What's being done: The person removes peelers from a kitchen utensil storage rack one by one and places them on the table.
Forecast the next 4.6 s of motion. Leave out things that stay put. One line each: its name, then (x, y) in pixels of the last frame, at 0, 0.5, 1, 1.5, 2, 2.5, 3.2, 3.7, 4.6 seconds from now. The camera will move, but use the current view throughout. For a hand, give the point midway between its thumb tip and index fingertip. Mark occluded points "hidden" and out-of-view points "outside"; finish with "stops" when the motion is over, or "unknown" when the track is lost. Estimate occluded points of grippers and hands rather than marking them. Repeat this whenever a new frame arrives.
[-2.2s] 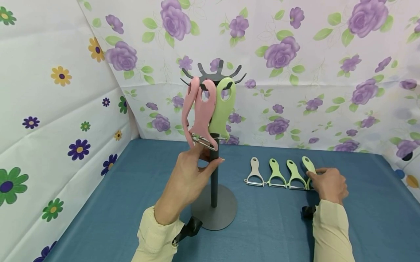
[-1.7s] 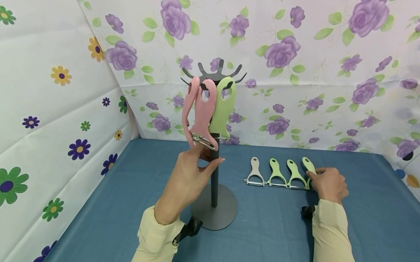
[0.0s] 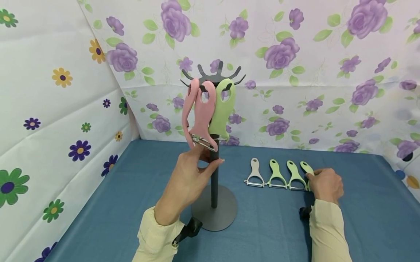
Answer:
pink peeler: (188, 111) (188, 111) (188, 110) (191, 110) (195, 114) (204, 117) (223, 118) (236, 119) (235, 120)
right hand: (307, 172) (308, 172) (309, 172) (309, 173) (308, 174) (308, 174) (309, 171) (310, 167) (305, 160)

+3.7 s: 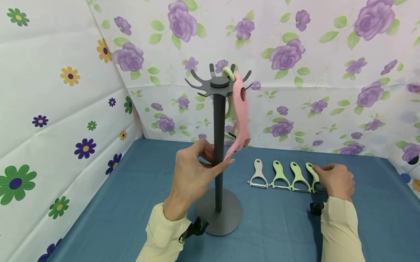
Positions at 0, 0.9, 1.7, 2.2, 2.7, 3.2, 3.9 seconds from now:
right hand: (314, 168) (309, 162) (308, 159) (308, 157) (306, 155) (305, 153) (304, 151)

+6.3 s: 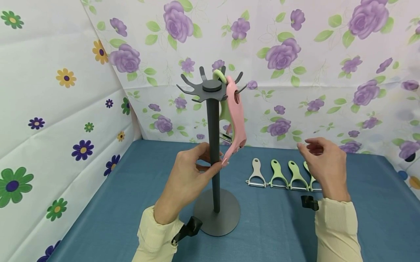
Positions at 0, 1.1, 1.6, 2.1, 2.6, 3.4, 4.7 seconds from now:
right hand: (298, 142) (295, 138) (295, 135) (294, 134) (291, 134) (289, 133) (279, 134)

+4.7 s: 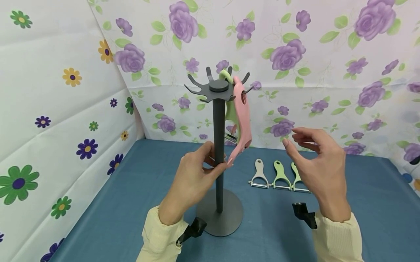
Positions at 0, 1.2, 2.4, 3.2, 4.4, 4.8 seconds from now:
right hand: (283, 135) (275, 136) (258, 143) (239, 147) (234, 146) (235, 146)

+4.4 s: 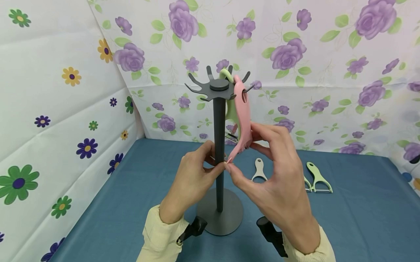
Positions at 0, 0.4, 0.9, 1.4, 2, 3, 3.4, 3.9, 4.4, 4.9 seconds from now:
pink peeler: (244, 120) (246, 119) (251, 116) (255, 116) (260, 120) (271, 128) (273, 132) (275, 137) (277, 141) (279, 142)
right hand: (234, 145) (236, 146) (237, 142) (241, 144) (246, 147) (257, 151) (260, 154) (262, 157) (263, 160) (265, 160)

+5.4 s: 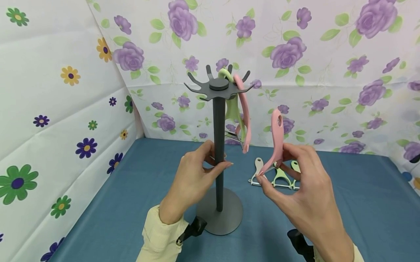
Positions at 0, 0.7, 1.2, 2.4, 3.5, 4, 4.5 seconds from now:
pink peeler: (277, 142) (274, 145) (273, 147) (269, 152) (268, 155) stops
right hand: (263, 162) (261, 165) (260, 165) (257, 167) stops

